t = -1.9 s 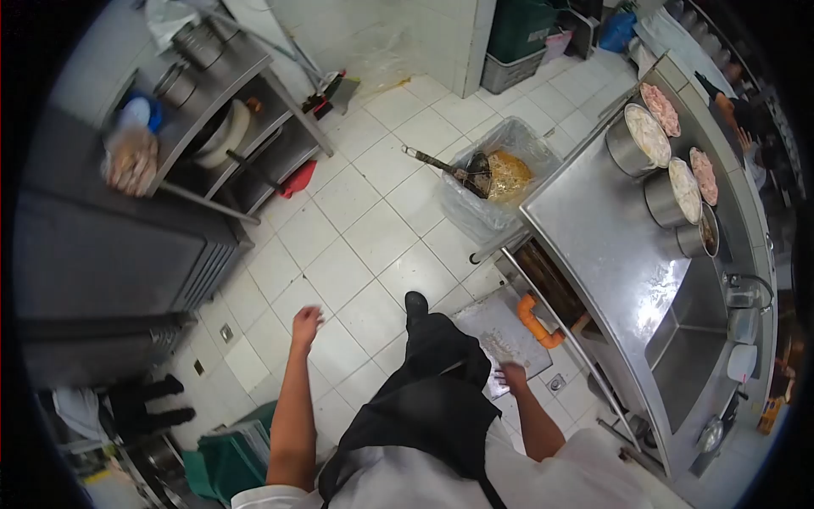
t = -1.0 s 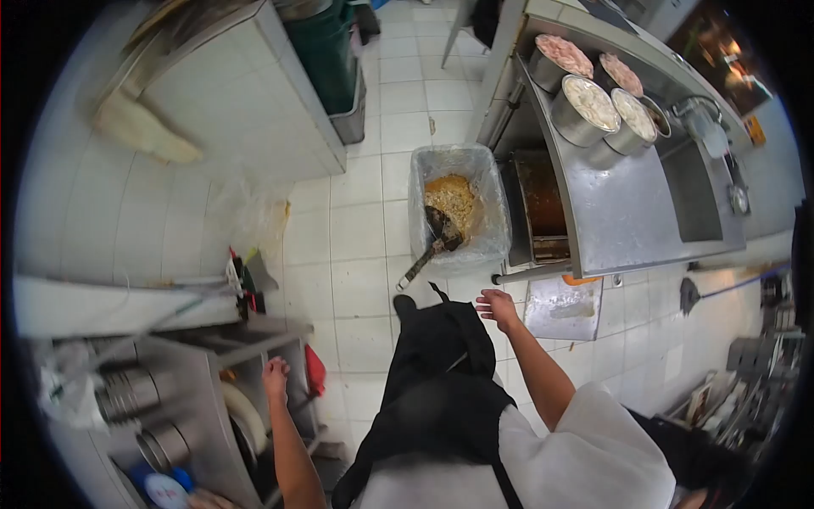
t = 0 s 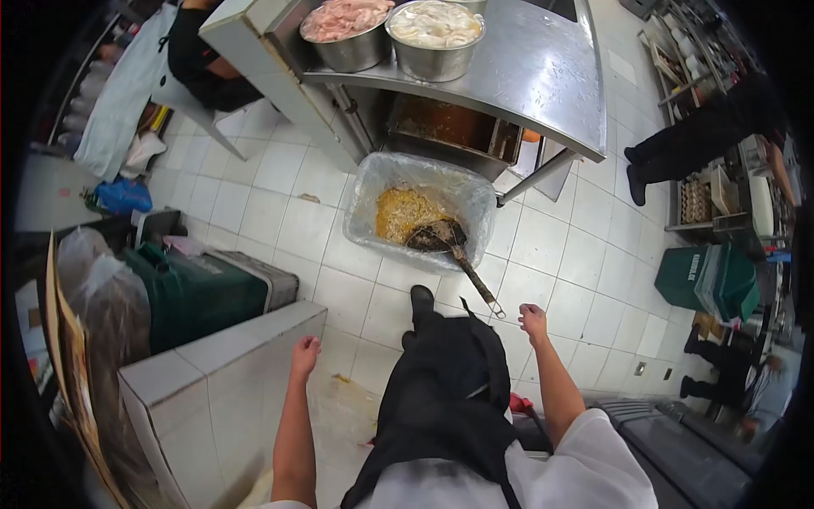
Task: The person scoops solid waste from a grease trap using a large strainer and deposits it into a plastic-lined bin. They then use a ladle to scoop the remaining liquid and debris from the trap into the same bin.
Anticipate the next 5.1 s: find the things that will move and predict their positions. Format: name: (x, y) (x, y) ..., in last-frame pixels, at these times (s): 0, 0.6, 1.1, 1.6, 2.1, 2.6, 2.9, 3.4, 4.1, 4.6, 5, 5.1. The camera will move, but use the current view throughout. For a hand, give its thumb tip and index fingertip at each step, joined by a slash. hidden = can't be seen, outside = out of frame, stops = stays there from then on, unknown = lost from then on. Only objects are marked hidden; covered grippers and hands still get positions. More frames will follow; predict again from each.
large long-handled metal strainer: (445, 242) (445, 242) (445, 242) (445, 242) (439, 240) (429, 227) (445, 216) (464, 191) (465, 124) (471, 132) (467, 140) (467, 140)
left hand: (316, 338)/(317, 339) (344, 232)/(335, 232) (350, 212)/(351, 218) (350, 210)/(350, 215) (356, 208)/(347, 208) (354, 209)/(346, 209) (354, 209)/(346, 206) (362, 209)/(344, 201) (348, 233)/(338, 222) (362, 205)/(348, 195) stops
right hand: (519, 305)/(520, 306) (479, 249)/(489, 252) (477, 242)/(481, 247) (474, 242)/(483, 248) (468, 272)/(472, 264) (454, 279)/(459, 277) (452, 284)/(455, 282) (460, 261)/(460, 254) (475, 153)/(477, 156) (487, 159)/(491, 153) (482, 169)/(488, 171) (482, 168)/(487, 171)

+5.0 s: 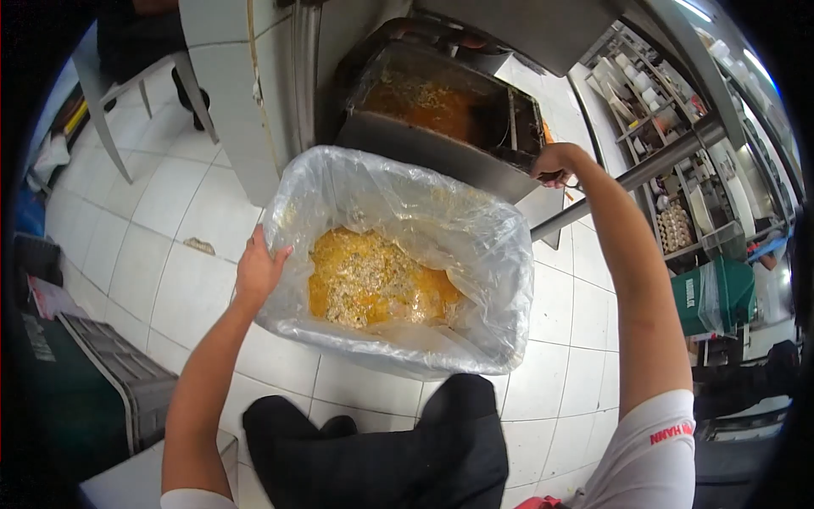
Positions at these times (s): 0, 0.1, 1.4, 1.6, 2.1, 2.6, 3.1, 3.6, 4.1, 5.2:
large long-handled metal strainer: (499, 130) (498, 131) (511, 128) (500, 141) (484, 134) (474, 124) (459, 130) (455, 114) (437, 113) (426, 117)
left hand: (287, 248)/(259, 225) (287, 248)/(259, 222) (403, 235)/(348, 202) (491, 196)/(437, 164) (515, 233)/(475, 213) (503, 227)/(470, 198) (492, 224)/(457, 199) (497, 220)/(468, 200) (483, 229)/(460, 214) (477, 142)/(446, 142)
right hand: (531, 177)/(542, 180) (529, 177)/(539, 181) (507, 149)/(518, 147) (498, 141)/(510, 140) (481, 127)/(486, 129) (471, 113)/(475, 118) (454, 120)/(460, 123) (448, 102)/(451, 106) (440, 93)/(439, 100) (430, 97)/(430, 98)

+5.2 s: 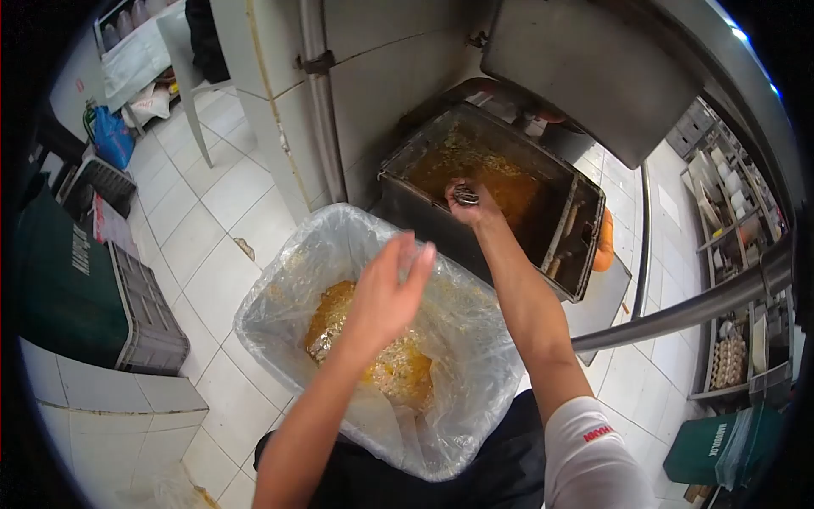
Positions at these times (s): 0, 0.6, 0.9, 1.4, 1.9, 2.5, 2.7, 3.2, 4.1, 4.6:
large long-handled metal strainer: (466, 195) (483, 195) (477, 191) (479, 196) (464, 184) (470, 189) (471, 186) (489, 188) (510, 193) (505, 202)
left hand: (428, 249)/(409, 240) (471, 181)/(444, 188) (448, 187)/(431, 184) (450, 188)/(430, 177) (430, 196)/(403, 186) (404, 232)/(384, 225) (401, 243)/(386, 236) (420, 263)/(407, 256) (450, 293)/(436, 284) (444, 311)/(431, 303)
right hand: (462, 176)/(460, 177) (454, 163)/(440, 164) (443, 164)/(432, 163) (430, 162)/(430, 165) (417, 169)/(416, 170) (409, 190)/(410, 191) (411, 193)/(411, 196) (427, 209)/(431, 212) (451, 233)/(455, 234) (445, 246)/(450, 247)

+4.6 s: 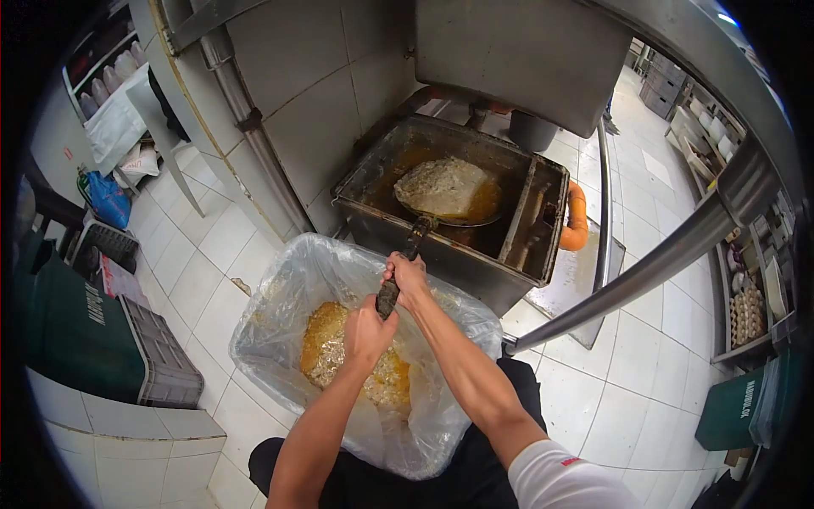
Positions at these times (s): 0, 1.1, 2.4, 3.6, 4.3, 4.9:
large long-handled metal strainer: (438, 202) (439, 203) (420, 207) (380, 340) (359, 362) (356, 352)
left hand: (392, 314)/(382, 309) (419, 304)/(410, 311) (412, 340)/(398, 334) (528, 441)/(500, 441) (514, 414)/(500, 410) (548, 429)/(536, 411)
right hand: (390, 254)/(396, 255) (400, 235)/(404, 240) (393, 260)/(404, 264) (447, 425)/(450, 413) (432, 416)/(437, 408) (455, 416)/(456, 398)

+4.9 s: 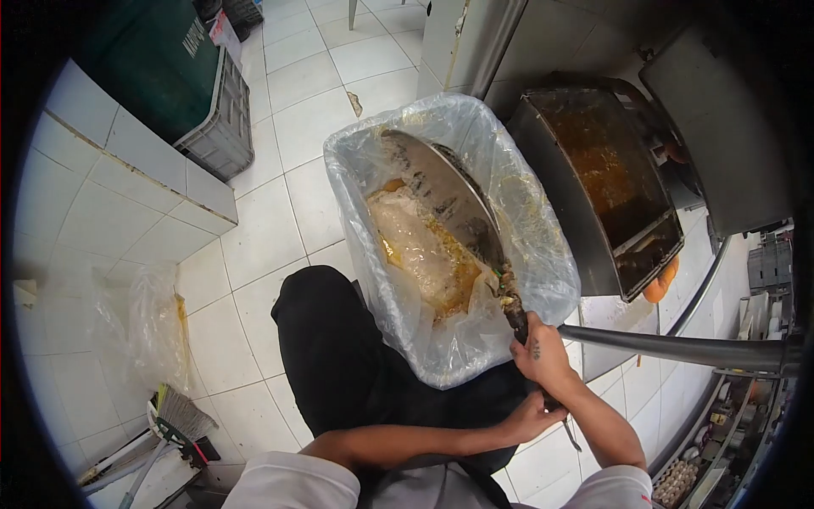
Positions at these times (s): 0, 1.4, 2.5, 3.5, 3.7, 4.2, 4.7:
large long-handled metal strainer: (468, 227) (550, 226) (647, 203) (627, 199) (627, 199) (627, 206) (616, 214)
left hand: (563, 414)/(564, 392) (492, 408)/(481, 380) (504, 373)/(498, 335) (524, 324)/(518, 292) (524, 319)/(518, 288) (528, 306)/(523, 276) (524, 299)/(520, 272)
right hand: (516, 347)/(528, 331) (550, 365)/(552, 355) (651, 226)/(652, 224) (641, 248)/(638, 250) (637, 247)/(635, 251) (626, 241)/(629, 248) (615, 235)/(615, 242)

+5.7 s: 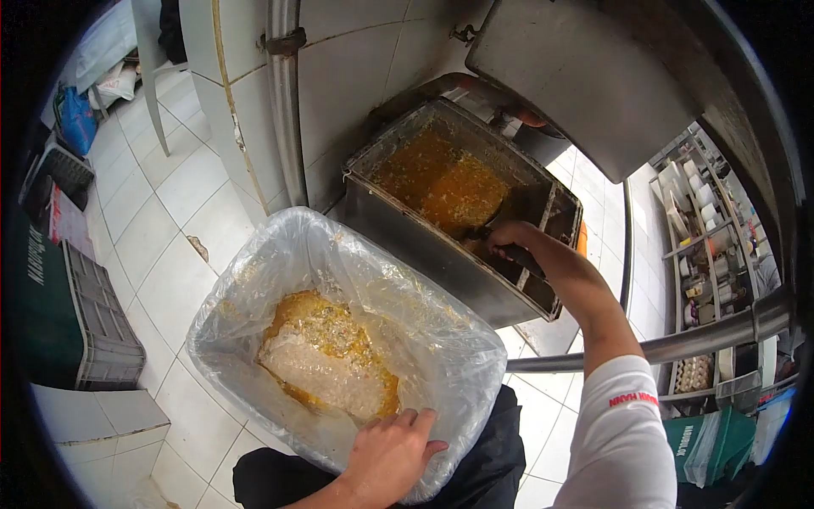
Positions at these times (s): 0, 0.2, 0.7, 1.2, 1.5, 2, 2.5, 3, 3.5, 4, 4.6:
large long-handled metal strainer: (480, 234) (474, 231) (456, 222) (465, 205) (450, 196) (458, 200) (464, 200) (465, 203) (449, 200) (453, 197) (464, 190)
left hand: (446, 446)/(429, 424) (446, 443)/(429, 421) (435, 429)/(413, 412) (511, 250)/(471, 218) (497, 179)/(457, 182) (423, 202)/(415, 200) (429, 197)/(421, 186) (420, 200)/(416, 192) (395, 198)/(388, 197) (367, 224)/(358, 216) (373, 261)/(361, 245)
right hand: (487, 251)/(493, 253) (481, 248)/(487, 250) (463, 232)/(471, 236) (447, 199)/(443, 200) (418, 192)/(418, 179) (389, 184)/(388, 174) (410, 175)/(405, 174) (417, 167)/(420, 173) (403, 168)/(399, 169) (368, 193)/(363, 200) (388, 197)/(389, 211)

